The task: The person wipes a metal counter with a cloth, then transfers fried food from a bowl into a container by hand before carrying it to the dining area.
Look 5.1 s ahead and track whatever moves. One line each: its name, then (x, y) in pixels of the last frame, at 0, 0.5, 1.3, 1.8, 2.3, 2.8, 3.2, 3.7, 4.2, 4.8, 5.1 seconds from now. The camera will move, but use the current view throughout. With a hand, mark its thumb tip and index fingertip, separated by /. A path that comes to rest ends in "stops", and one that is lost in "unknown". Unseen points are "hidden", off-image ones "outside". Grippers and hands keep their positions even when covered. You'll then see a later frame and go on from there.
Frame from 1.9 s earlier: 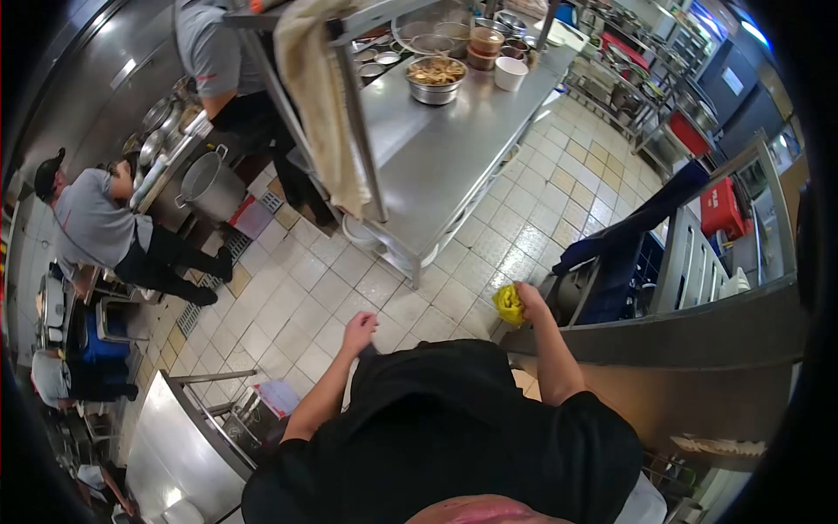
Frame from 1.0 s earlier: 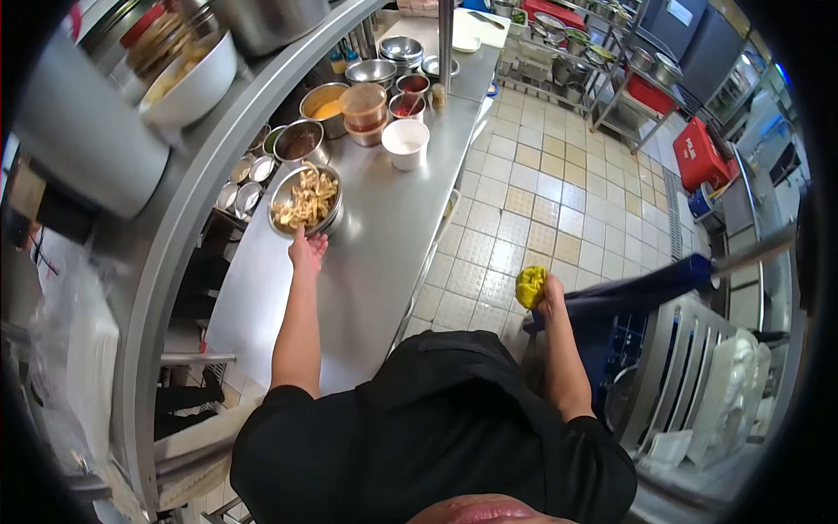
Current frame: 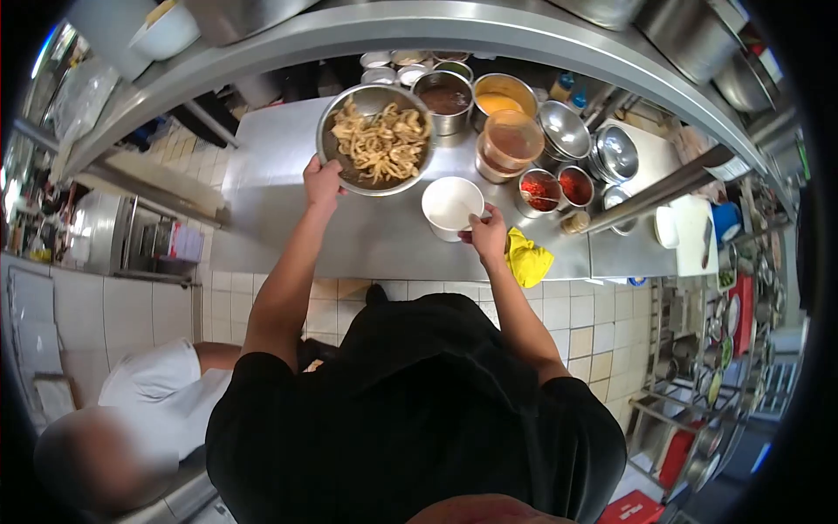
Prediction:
perforated steel bowl: (376, 139) (403, 148) (390, 136) (408, 136) (419, 133) (361, 113) (373, 130) stops
white round container: (453, 207) (430, 200) (385, 165) (385, 165) (385, 165) (385, 165) (385, 165) (419, 150) (453, 156) (464, 194) (467, 202)
fried food strips: (380, 141) (406, 154) (388, 139) (402, 183) (417, 182) (438, 188) (438, 188) (443, 189) (449, 184) (450, 212) (447, 213)
left hand: (338, 164)/(339, 158) (364, 163)/(367, 157) (348, 150)/(351, 146) (369, 161)/(363, 162) (383, 156)/(379, 160) (328, 127)/(329, 125) (367, 187)/(353, 175) (421, 196)/(418, 176) (436, 205)/(438, 200) (437, 221)/(441, 213) (435, 216)/(430, 215)
right hand: (473, 217)/(482, 207) (446, 202)/(471, 183) (430, 168)/(449, 137) (398, 162)/(391, 132) (412, 191)/(418, 161) (482, 159)/(487, 150) (460, 184)/(470, 172) (481, 194)/(485, 190) (466, 213)/(470, 213) (472, 221)/(475, 228) (469, 226)/(469, 236)

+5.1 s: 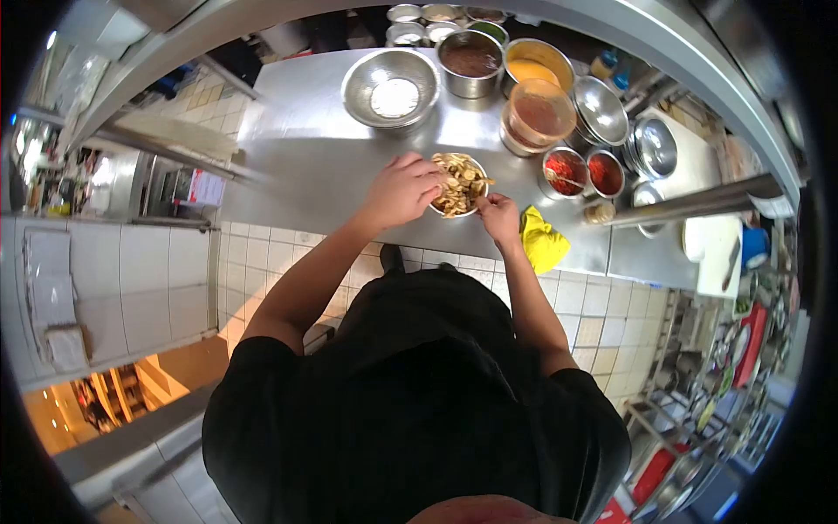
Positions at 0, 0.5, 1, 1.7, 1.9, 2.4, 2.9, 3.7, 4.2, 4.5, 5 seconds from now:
white round container: (457, 186) (249, 234) (139, 257) (114, 189) (107, 181) (106, 167) (103, 154) hidden hidden hidden hidden
fried food strips: (457, 185) (342, 203) (213, 227) (157, 172) (141, 166) (130, 162) (119, 155) hidden hidden hidden hidden
left hand: (440, 188)/(434, 186) (288, 324)/(287, 324) (234, 321)/(233, 319) (193, 325)/(197, 328) (181, 311)/(184, 309) (152, 278)/(154, 277) (139, 239)/(142, 242) (144, 250)/(148, 252) (198, 294)/(205, 299) (186, 338)/(192, 338) (215, 397)/(214, 394)
right hand: (482, 200)/(482, 210) (371, 200)/(378, 209) (224, 216)/(229, 220) (162, 165)/(165, 167) (145, 161)/(149, 162) (135, 157)/(137, 159) (123, 152)/(126, 153) (129, 171)/(130, 169) (158, 219)/(164, 217) (149, 295)/(154, 293) (151, 368)/(154, 366)

